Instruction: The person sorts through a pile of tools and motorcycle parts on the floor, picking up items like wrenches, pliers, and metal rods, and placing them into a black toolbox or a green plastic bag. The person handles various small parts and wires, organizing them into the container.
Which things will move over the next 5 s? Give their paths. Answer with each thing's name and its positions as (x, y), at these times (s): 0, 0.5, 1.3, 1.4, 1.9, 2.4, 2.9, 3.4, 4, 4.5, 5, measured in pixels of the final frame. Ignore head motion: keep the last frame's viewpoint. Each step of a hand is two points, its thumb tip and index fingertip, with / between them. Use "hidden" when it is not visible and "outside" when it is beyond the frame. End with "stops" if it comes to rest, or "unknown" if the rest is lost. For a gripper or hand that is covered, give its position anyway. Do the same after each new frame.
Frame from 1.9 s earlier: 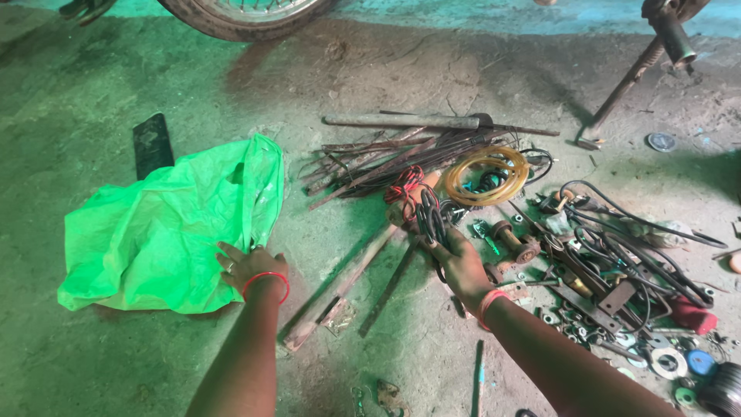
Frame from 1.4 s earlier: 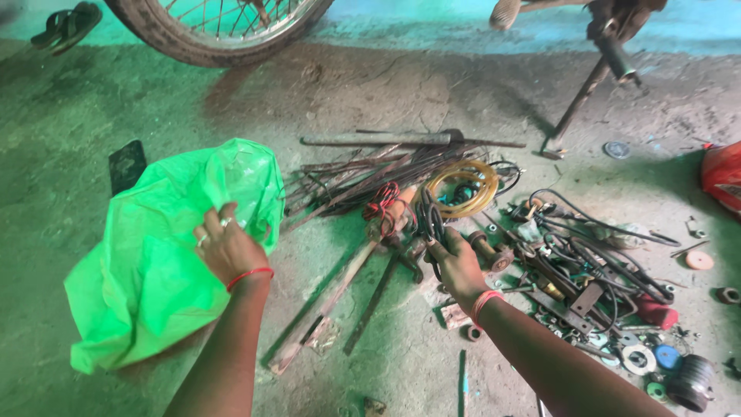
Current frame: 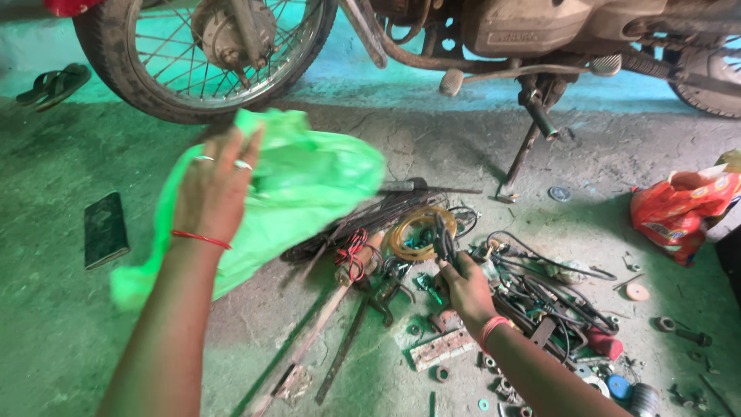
green plastic bag: (266, 203) (306, 202) (301, 196) (297, 203) (301, 241) (301, 239) (198, 238) (232, 260) (216, 171) (373, 48) (545, 82)
coiled black cable bundle: (445, 244) (387, 221) hidden hidden hidden hidden hidden hidden hidden hidden hidden
left hand: (228, 175)/(255, 130) (273, 222)/(299, 173) (270, 244)/(290, 198) (271, 246)/(289, 201) (217, 227)/(195, 229) (230, 265)/(224, 269) (112, 260)/(114, 263) (187, 308)/(188, 311) (134, 193)/(138, 187) (235, 68)/(247, 59) (379, 37)/(389, 40)
right hand: (441, 261)/(440, 270) (393, 237)/(402, 233) (288, 240)/(284, 223) (292, 221)/(292, 208) (397, 189)/(420, 190) (366, 205)/(377, 188) (274, 190)/(297, 178) (280, 206)/(302, 196) (325, 161)/(311, 110) (501, 58)/outside (706, 70)/outside

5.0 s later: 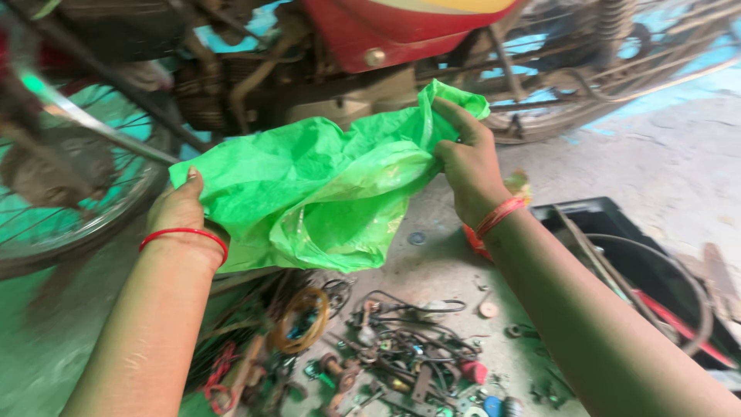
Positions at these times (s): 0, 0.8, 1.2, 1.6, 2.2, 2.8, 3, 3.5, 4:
green plastic bag: (324, 191) (663, 112) outside outside outside outside outside outside outside
wooden-handled metal scraper: hidden (682, 280) (682, 280) (682, 280) (682, 280) (682, 280) (682, 280) (682, 280) (738, 276)
left hand: (194, 167)/(208, 163) (516, 9)/(521, 11) outside outside outside/(716, 329) outside/(730, 295) outside/(710, 300) (689, 331)/(671, 306) (690, 350)/(681, 329)
right hand: (437, 151)/(432, 102) outside outside outside outside outside (723, 409)/(713, 396) (683, 359)/(688, 360) outside

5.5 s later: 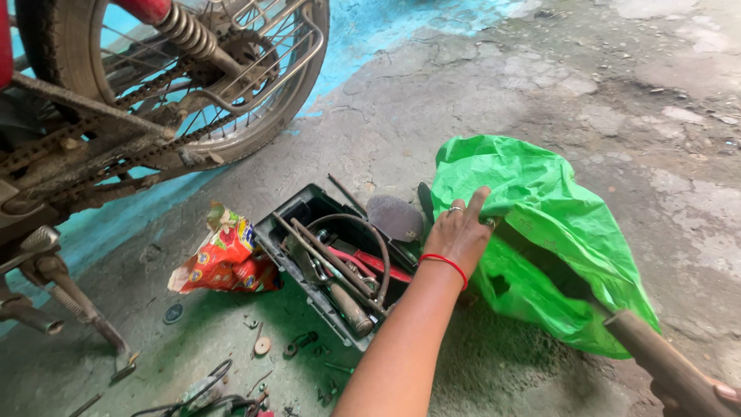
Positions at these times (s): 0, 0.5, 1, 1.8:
green plastic bag: (542, 237) (517, 241) (557, 227) (533, 217)
wooden-handled metal scraper: (614, 322) (567, 284) (548, 269) hidden
left hand: (486, 232)/(484, 229) (452, 226)/(472, 186) (507, 218)/(535, 183) (492, 250)/(526, 218)
right hand: (619, 325)/(593, 305) (634, 342)/(622, 316) (581, 312)/(586, 294) (530, 255)/(554, 231)

